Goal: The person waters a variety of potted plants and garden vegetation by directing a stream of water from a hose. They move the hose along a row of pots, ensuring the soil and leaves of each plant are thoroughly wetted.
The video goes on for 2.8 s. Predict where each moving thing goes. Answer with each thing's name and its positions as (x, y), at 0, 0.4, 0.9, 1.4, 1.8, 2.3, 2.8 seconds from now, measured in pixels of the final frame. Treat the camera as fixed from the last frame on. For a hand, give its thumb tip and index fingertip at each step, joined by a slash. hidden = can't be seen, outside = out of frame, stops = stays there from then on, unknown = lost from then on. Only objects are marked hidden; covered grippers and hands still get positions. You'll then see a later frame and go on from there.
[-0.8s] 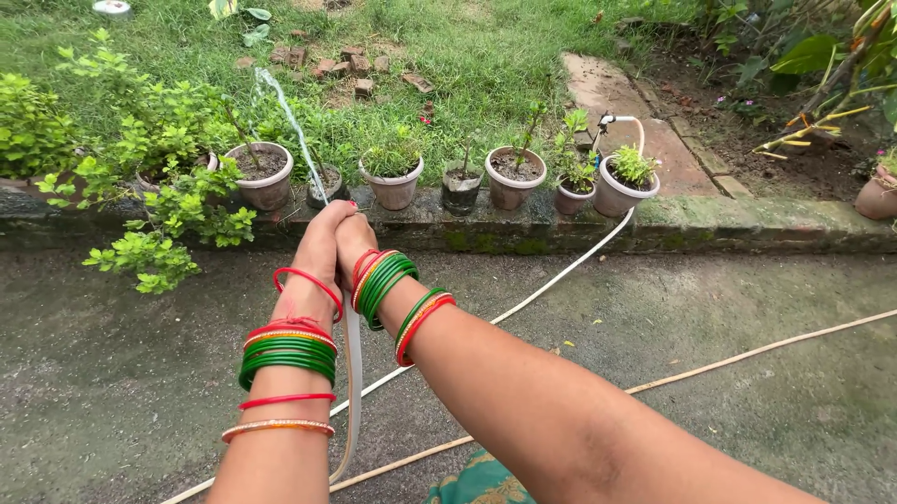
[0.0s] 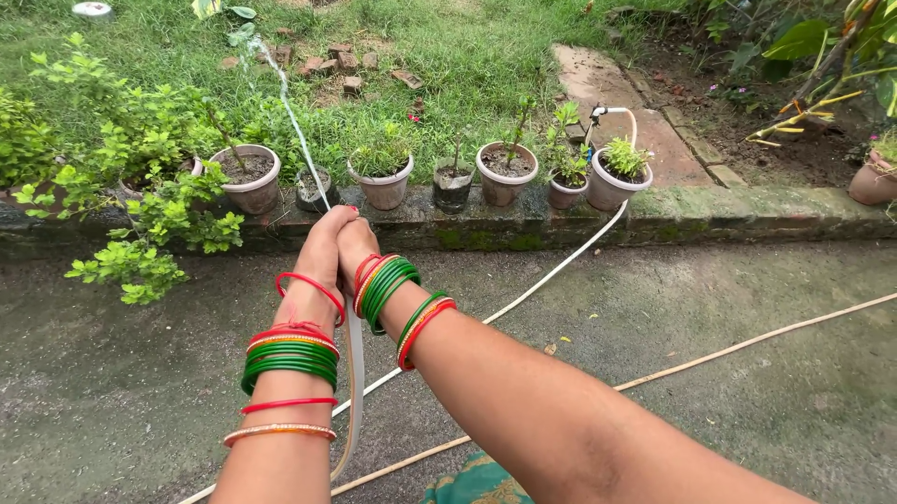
translucent white garden hose: (355, 353) (357, 351) (358, 345) (367, 345) (375, 347) (347, 354) (336, 355)
left hand: (352, 207)/(361, 224) (355, 204)/(363, 222) (357, 198)/(365, 216) (375, 200)/(383, 219) (383, 202)/(391, 220) (334, 205)/(343, 219) (319, 207)/(326, 224)
right hand: (348, 214)/(328, 230) (347, 215)/(333, 230) (351, 210)/(336, 229) (370, 210)/(354, 226) (376, 213)/(362, 228) (331, 217)/(319, 232) (315, 219)/(304, 236)

